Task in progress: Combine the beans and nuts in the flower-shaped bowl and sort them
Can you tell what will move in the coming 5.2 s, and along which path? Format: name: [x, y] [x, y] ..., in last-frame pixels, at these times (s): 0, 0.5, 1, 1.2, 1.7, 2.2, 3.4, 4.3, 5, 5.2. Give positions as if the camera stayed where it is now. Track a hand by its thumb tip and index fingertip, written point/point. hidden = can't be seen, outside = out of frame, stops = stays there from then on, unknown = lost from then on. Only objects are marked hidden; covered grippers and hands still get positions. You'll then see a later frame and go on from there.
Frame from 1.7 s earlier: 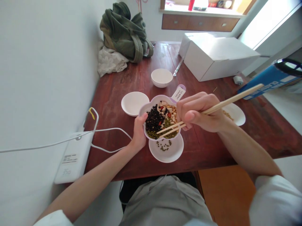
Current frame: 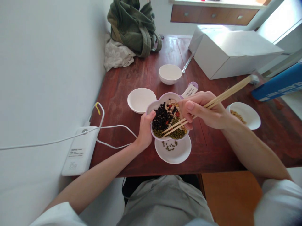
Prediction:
pair of wooden chopsticks: [203, 109] [213, 100] [229, 122] [225, 123] [219, 127] [215, 125] [207, 124] stops
right hand: [185, 107]/[193, 124] [208, 88]/[198, 114] [247, 117]/[220, 124] [231, 123]/[216, 127] [218, 127]/[208, 132] [220, 120]/[209, 127] [220, 110]/[208, 122] [222, 107]/[210, 122] stops

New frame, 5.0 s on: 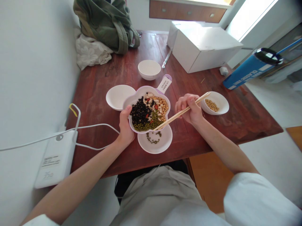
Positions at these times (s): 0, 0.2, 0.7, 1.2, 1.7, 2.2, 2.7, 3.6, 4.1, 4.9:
pair of wooden chopsticks: [182, 112] [182, 112] [181, 112] [179, 112] [177, 113] stops
right hand: [190, 95]/[184, 110] [190, 95]/[183, 110] [191, 95]/[183, 110] [190, 96]/[181, 111] [187, 97]/[179, 112] stops

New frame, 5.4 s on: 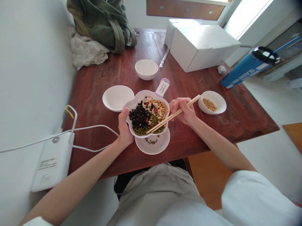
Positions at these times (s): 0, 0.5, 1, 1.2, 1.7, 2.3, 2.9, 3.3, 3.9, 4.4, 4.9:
pair of wooden chopsticks: [174, 115] [174, 116] [174, 116] [173, 116] [182, 115] [185, 116] [183, 116] [176, 121] [175, 119] [175, 119] [177, 119]
left hand: [128, 105]/[139, 103] [127, 104]/[138, 107] [127, 105]/[137, 106] [127, 105]/[136, 106] [125, 106]/[137, 109] [126, 106]/[136, 109] [125, 105]/[135, 108] [125, 105]/[135, 107] [125, 105]/[135, 106] [124, 106]/[136, 108] [125, 106]/[137, 108]
right hand: [183, 99]/[173, 114] [183, 101]/[174, 115] [183, 102]/[174, 116] [183, 101]/[174, 116] [189, 109]/[180, 117] [189, 112]/[181, 121] [192, 107]/[183, 120] [180, 120]/[173, 125] [183, 115]/[173, 123] [182, 118]/[173, 122] [179, 124]/[174, 124]

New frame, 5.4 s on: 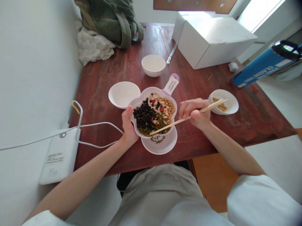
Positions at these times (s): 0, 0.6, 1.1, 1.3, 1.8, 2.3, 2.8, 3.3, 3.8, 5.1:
pair of wooden chopsticks: [187, 118] [186, 118] [186, 118] [185, 123] [184, 126] [184, 123] [186, 121] [186, 120] [196, 113] [191, 112]
right hand: [194, 118]/[184, 121] [193, 119]/[183, 122] [192, 123]/[181, 122] [187, 131]/[177, 128] [182, 137]/[177, 131] [185, 131]/[180, 129] [186, 125]/[181, 125] [188, 121]/[182, 124] [203, 104]/[191, 117] [205, 95]/[192, 112]

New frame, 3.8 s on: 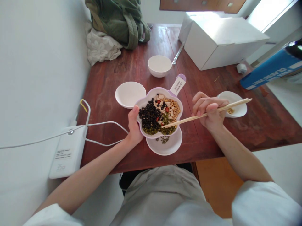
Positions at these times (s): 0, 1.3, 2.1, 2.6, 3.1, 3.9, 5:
pair of wooden chopsticks: [203, 115] [197, 113] [203, 114] [200, 117] [198, 117] [203, 115] [214, 113]
right hand: [212, 106]/[198, 119] [213, 97]/[198, 113] [214, 104]/[200, 117] [201, 115]/[196, 123] [204, 111]/[194, 121] [204, 115]/[197, 121] [206, 117]/[202, 121]

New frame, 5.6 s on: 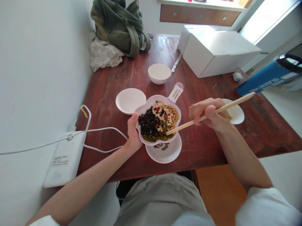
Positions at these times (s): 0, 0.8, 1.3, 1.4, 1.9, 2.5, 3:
pair of wooden chopsticks: [206, 116] [183, 144] [181, 138] [180, 137] [177, 135] stops
right hand: [205, 111]/[195, 126] [169, 143]/[167, 139] [173, 138]/[169, 141] [175, 137]/[169, 141] [172, 136]/[171, 139] [174, 136]/[172, 141] [173, 135]/[176, 140]

